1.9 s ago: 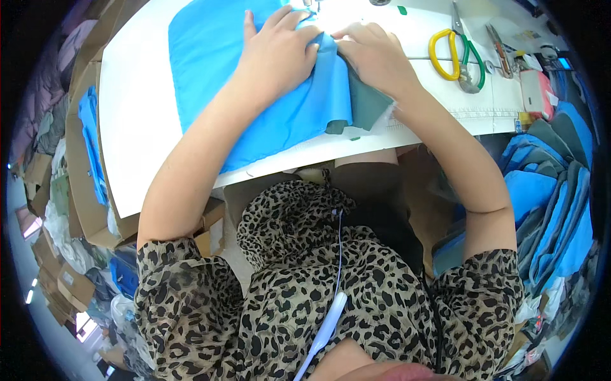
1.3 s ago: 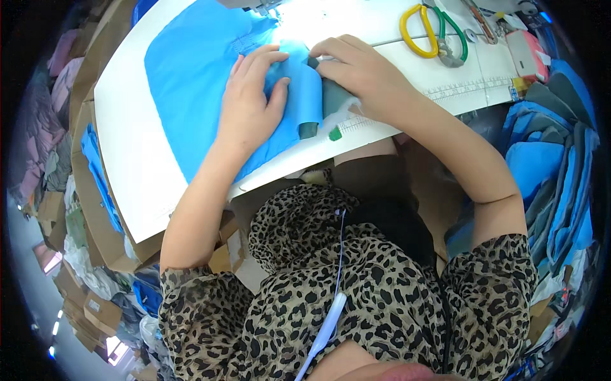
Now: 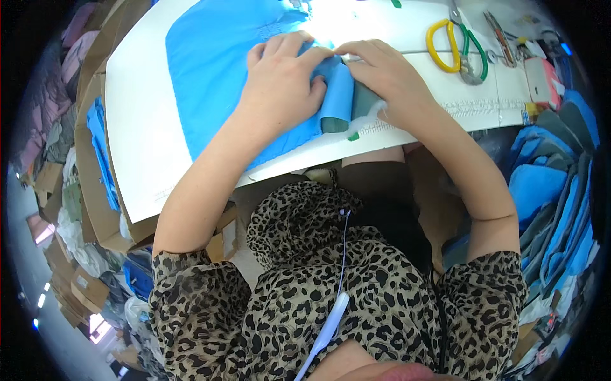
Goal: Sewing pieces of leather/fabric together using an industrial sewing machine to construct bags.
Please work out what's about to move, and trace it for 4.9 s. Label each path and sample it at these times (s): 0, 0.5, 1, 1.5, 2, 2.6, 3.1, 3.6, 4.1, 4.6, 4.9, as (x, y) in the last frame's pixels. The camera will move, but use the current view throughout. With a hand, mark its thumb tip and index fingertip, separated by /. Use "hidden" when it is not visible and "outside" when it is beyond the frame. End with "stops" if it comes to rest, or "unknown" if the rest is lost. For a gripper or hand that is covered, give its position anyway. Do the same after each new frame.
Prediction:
blue fabric panel with green lining: (234, 81) (226, 59) (232, 54) (230, 55) (227, 59) (221, 49) (227, 40) (228, 39) (223, 41) (222, 44) (216, 45)
left hand: (315, 74)/(328, 53) (303, 47)/(315, 28) (301, 71)/(312, 48) (302, 69)/(315, 50) (312, 68)/(316, 48) (302, 52)/(311, 34) (318, 53)/(302, 41) (301, 53)/(292, 43) (319, 68)/(326, 45) (323, 65)/(330, 41) (313, 61)/(324, 37)
right hand: (367, 95)/(351, 77) (354, 54)/(339, 44) (358, 83)/(336, 64) (366, 76)/(344, 60) (363, 77)/(347, 60) (350, 63)/(334, 45) (352, 66)/(338, 52) (355, 64)/(346, 49) (359, 65)/(352, 53) (356, 64)/(348, 51) (343, 69)/(342, 53)

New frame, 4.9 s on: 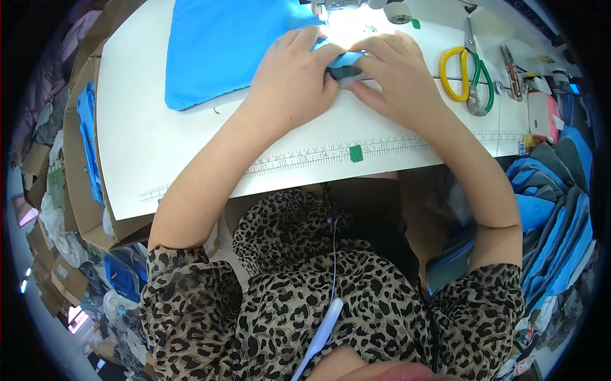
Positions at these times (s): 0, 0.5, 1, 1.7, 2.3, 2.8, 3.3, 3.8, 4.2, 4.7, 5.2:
blue fabric panel with green lining: (227, 40) (231, 25) (231, 26) (232, 28) (233, 27) (230, 27) (239, 26) (231, 28) stops
left hand: (326, 71)/(340, 47) (319, 56)/(332, 37) (315, 54)/(319, 42) (319, 58)/(313, 33) (317, 61)/(331, 52) (316, 59)/(337, 54) (314, 59)/(336, 54) (318, 57)/(337, 55) (321, 66)/(337, 58) (313, 58)/(332, 51) (312, 59)/(328, 50)
right hand: (355, 82)/(355, 66) (342, 74)/(348, 54) (352, 78)/(346, 60) (367, 79)/(356, 62) (368, 75)/(356, 64) (363, 68)/(354, 60) (368, 66)/(354, 58) (382, 61)/(357, 55) (377, 65)/(356, 58) (373, 62)/(352, 53) (368, 59)/(345, 47)

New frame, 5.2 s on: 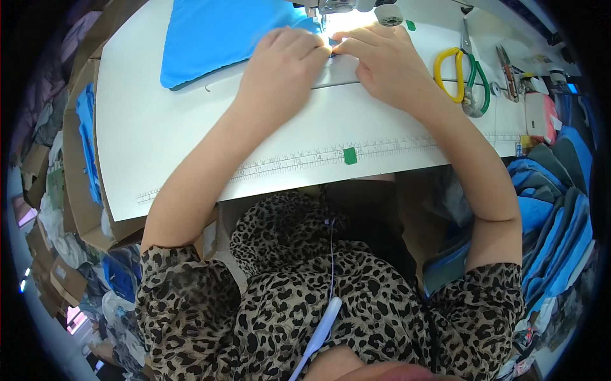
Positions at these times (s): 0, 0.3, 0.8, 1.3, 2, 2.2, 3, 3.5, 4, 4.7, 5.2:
blue fabric panel with green lining: (224, 30) (219, 31) (207, 37) (200, 42) (205, 61) (209, 85) (211, 108) (228, 144) (556, 127) (567, 184) (566, 185)
left hand: (305, 61)/(321, 53) (303, 58)/(321, 48) (290, 47)/(305, 32) (291, 44)/(308, 28) (270, 101)/(273, 82) (289, 144)/(285, 108) (265, 178)/(267, 165) (317, 188)/(314, 183) (314, 187)/(308, 167) (245, 106)/(240, 90) (204, 122)/(197, 109)
right hand: (361, 61)/(338, 49) (360, 58)/(338, 46) (358, 53)/(331, 39) (361, 51)/(335, 42) (370, 54)/(352, 44) (381, 51)/(365, 41) (247, 95)/(258, 56) (233, 113)/(239, 44) unknown

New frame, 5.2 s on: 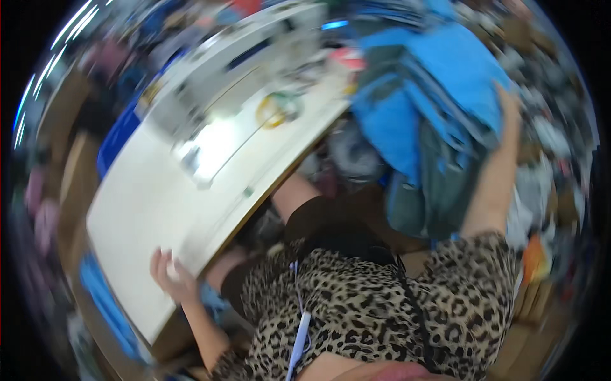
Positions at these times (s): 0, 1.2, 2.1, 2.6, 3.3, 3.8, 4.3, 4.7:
blue fabric panel with green lining: (463, 76) (449, 128) stops
green fabric panel with white backing: hidden (121, 335) (182, 244) (215, 245) (219, 242) (221, 239) (205, 246) (215, 249)
green fabric strap: hidden hidden hidden hidden hidden (375, 134) (261, 216) (234, 207)
left hand: (173, 261)/(163, 253) (90, 340)/(87, 341) (245, 260)/(240, 244) (186, 202)/(167, 187) unknown
right hand: (493, 81)/(509, 81) (400, 31)/(388, 15) (251, 210)/(227, 198) (358, 176)/(354, 176) (375, 159)/(377, 157) (375, 141)/(378, 139) (251, 199)/(250, 198) (249, 216)/(243, 202)

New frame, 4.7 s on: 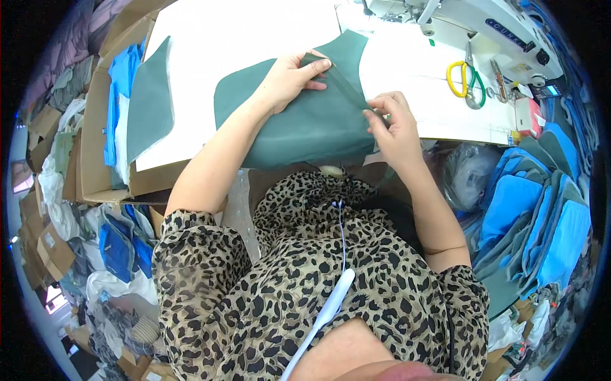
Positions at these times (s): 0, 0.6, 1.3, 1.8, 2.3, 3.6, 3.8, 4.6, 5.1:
green fabric panel with white backing: (301, 116) (298, 114) (297, 122) (299, 122) (299, 122) (322, 129) (341, 141) (332, 128) (334, 129)
green fabric strap: (355, 97) (333, 106) (336, 111) (339, 112) (343, 111) (365, 113) (391, 125) (398, 120) (401, 123)
blue fabric panel: (120, 88) (120, 88) (120, 88) (120, 88) (120, 88) (120, 88) (120, 88) (99, 127) (84, 120)
left hand: (328, 61)/(333, 62) (349, 44)/(351, 33) (342, 55)/(354, 47) (345, 56)/(360, 50) (349, 60)/(364, 50) (349, 72)/(363, 54) (369, 81)/(376, 64) (116, 128)/(110, 133) (89, 130)/(85, 132)
right hand: (362, 117)/(367, 101) (344, 111)/(337, 104) (350, 113)/(348, 108) (364, 91)/(350, 77) (369, 81)/(362, 75) (380, 85)/(367, 80) (400, 89)/(386, 86) (408, 90)/(389, 88) (408, 89)/(390, 89)

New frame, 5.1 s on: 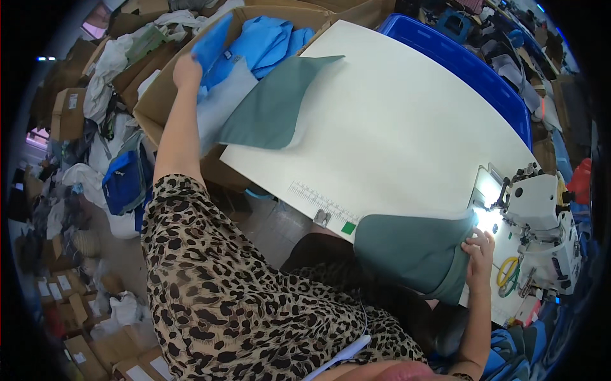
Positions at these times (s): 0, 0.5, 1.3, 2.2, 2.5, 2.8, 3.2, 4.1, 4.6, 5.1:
green fabric panel with white backing: (415, 251) (413, 243) (439, 261) (443, 264) (448, 275) (445, 274) (445, 272) (445, 277) (447, 279) (447, 282)
green fabric strap: (454, 271) (449, 258) (439, 252) (439, 253) hidden hidden hidden hidden hidden hidden
blue fabric panel: (212, 48) (383, 124) (389, 236) (411, 265) (402, 267) (403, 270) (399, 270) (399, 272) (401, 274) (405, 275)
left hand: (201, 57)/(195, 55) (286, 107)/(282, 81) (443, 181)/(462, 174) (471, 194)/(476, 195) (468, 212)/(477, 197) (456, 220)/(457, 213) (447, 221)/(466, 216) (445, 223)/(466, 212) (449, 225)/(468, 214) (449, 227)/(468, 215)
right hand: (473, 253)/(465, 247) (467, 248)/(461, 239) (462, 239)/(456, 235) (463, 237)/(459, 233) (463, 236)/(461, 232) (460, 235)/(459, 232) (461, 234)/(458, 231) (459, 236)/(458, 236) (461, 236)/(460, 235) (462, 240)/(461, 239)

